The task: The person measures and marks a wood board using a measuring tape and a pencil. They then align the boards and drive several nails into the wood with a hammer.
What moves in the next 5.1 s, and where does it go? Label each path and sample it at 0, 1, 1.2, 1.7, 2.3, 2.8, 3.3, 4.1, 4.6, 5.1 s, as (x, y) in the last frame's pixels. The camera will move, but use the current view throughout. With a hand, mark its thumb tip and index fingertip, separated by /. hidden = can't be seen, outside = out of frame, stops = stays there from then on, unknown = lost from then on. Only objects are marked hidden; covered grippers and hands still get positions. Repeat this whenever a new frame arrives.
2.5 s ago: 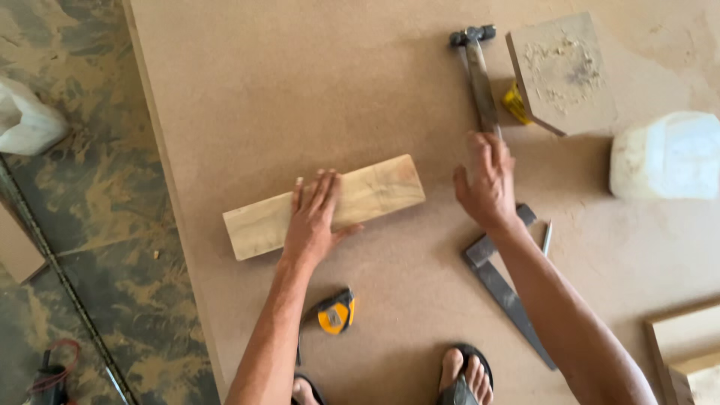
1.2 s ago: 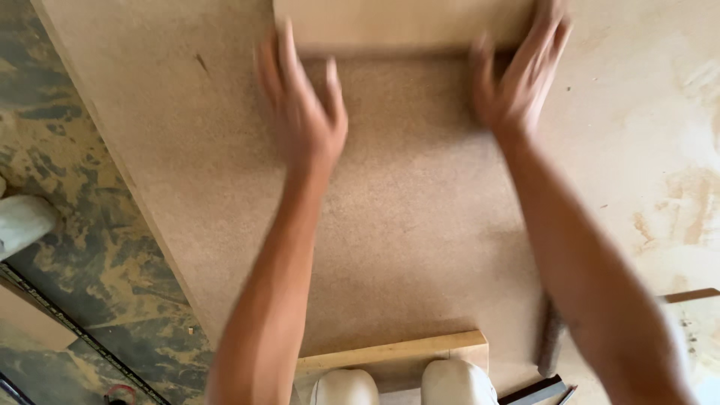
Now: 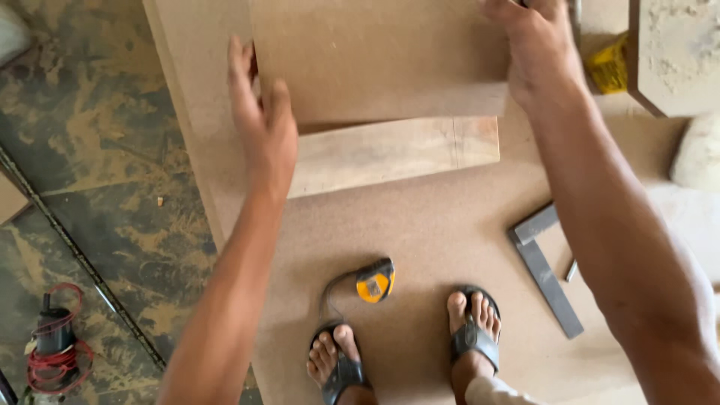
pale wooden block: (394, 153) (394, 153) (394, 153) (394, 153) (394, 153) (394, 153) (394, 153) (394, 153) (395, 146) (397, 138)
brown MDF board: (380, 54) (397, 82) (385, 88) (433, 130) (473, 108) (445, 106) (372, 151) (351, 157) (384, 175) (384, 175)
black and silver pencil: (571, 270) (571, 270) (571, 270) (571, 270) (571, 270) (642, 247) (525, 167) hidden hidden hidden
left hand: (281, 75)/(230, 37) (284, 140)/(291, 109) (289, 148)/(300, 117) (430, 233)/(436, 201) (433, 180)/(424, 135) (436, 141)/(408, 109) (344, 155)/(344, 116) (359, 232)/(328, 176) (369, 217)/(345, 164) (308, 210)/(267, 192)

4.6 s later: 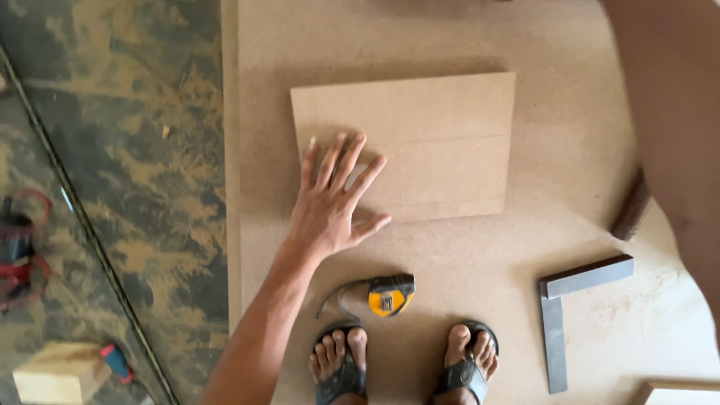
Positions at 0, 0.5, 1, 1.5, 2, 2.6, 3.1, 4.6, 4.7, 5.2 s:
pale wooden block: (453, 68) (453, 122) (452, 167) (457, 169) (452, 170) (451, 171) (449, 172) (446, 170) (446, 170) (449, 155)
black and silver pencil: hidden hidden hidden (600, 191) (588, 209) (588, 219) (587, 222) (584, 230) (583, 228) (580, 221)
left hand: (391, 218)/(382, 153) (326, 196)/(289, 168) (345, 202)/(308, 164) (366, 210)/(307, 166) (366, 209)/(303, 167) (363, 208)/(304, 168) (364, 207)/(303, 168) (365, 205)/(302, 165) (366, 205)/(302, 166) (368, 181)/(308, 140)

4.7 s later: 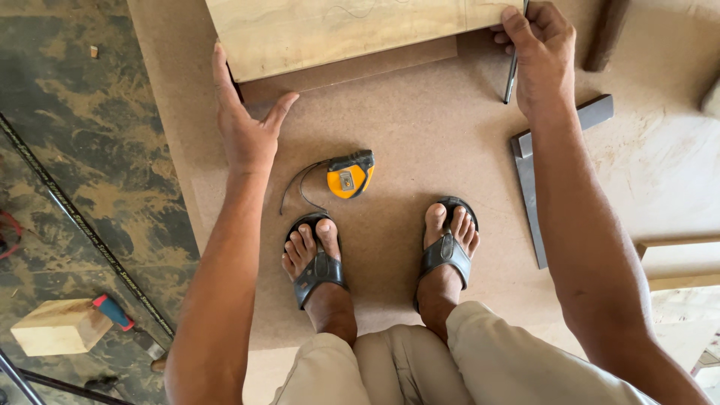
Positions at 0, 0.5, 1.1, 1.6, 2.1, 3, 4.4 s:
pale wooden block: (366, 23) (369, 8) (369, 5) (372, 2) outside stops
yellow and black tape measure: (350, 175) (350, 175) (350, 175) (350, 175) (362, 172) (172, 27) (196, 12)
black and silver pencil: (515, 54) (514, 44) (514, 40) (515, 42) (472, 65) outside outside
left hand: (300, 96)/(215, 48) (300, 71)/(216, 17) (305, 69)/(221, 18) (304, 69)/(220, 20) (379, 189)/(362, 140) (207, 34)/(173, 5) (228, 23)/outside
right hand: (507, 8)/(503, 15) outside outside outside (461, 69)/(449, 55) outside outside

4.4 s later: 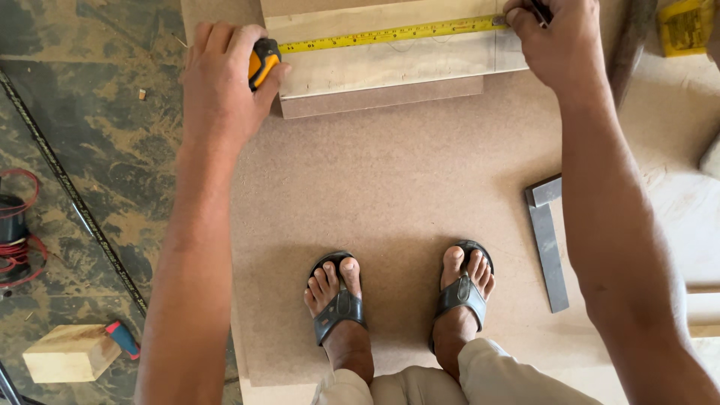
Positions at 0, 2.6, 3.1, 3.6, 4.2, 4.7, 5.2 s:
black and silver pencil: (540, 11) hidden hidden hidden (508, 95) (378, 39) (399, 58)
left hand: (283, 72)/(263, 39) (272, 60)/(268, 44) (274, 59)/(267, 44) (275, 66)/(270, 42) (279, 69)/(274, 49) (278, 79)/(274, 51) (280, 79)/(273, 52)

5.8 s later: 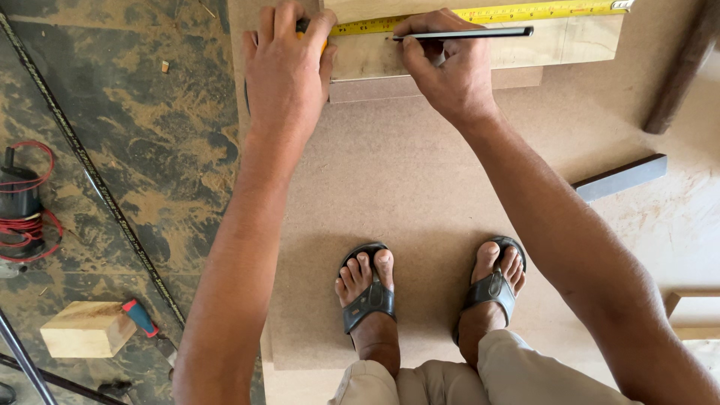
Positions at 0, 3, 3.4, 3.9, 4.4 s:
yellow and black tape measure: (312, 34) (309, 21) (309, 17) stops
black and silver pencil: (464, 34) (594, 32) (592, 27) stops
left hand: (332, 49)/(329, 18) (329, 34)/(326, 12) (330, 35)/(327, 11) stops
right hand: (407, 38)/(402, 31) (587, 0)/(575, 5) outside outside outside

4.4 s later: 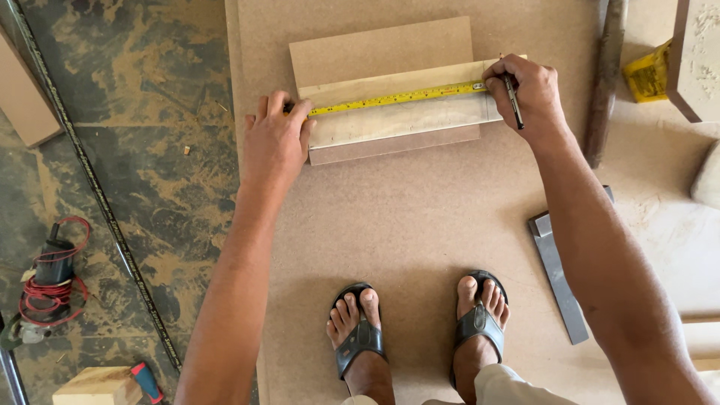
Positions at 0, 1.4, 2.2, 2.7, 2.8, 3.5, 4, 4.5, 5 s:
brown MDF board: (384, 58) (387, 102) (386, 109) stops
yellow and black tape measure: (295, 110) (306, 179) (295, 165) (301, 155) (302, 154) (309, 157) stops
black and silver pencil: (512, 97) (462, 152) (498, 131) (496, 124) (495, 123) (408, 162) (410, 140) stops
left hand: (313, 124)/(308, 107) (316, 171)/(305, 158) (312, 169)/(301, 148) (311, 155)/(304, 139) (312, 155)/(304, 138) (319, 157)/(306, 139) stops
right hand: (492, 80)/(490, 75) (448, 149)/(467, 115) (483, 114)/(476, 110) (485, 108)/(486, 107) (484, 106)/(484, 104) (395, 149)/(380, 140) (378, 142)/(372, 137) stops

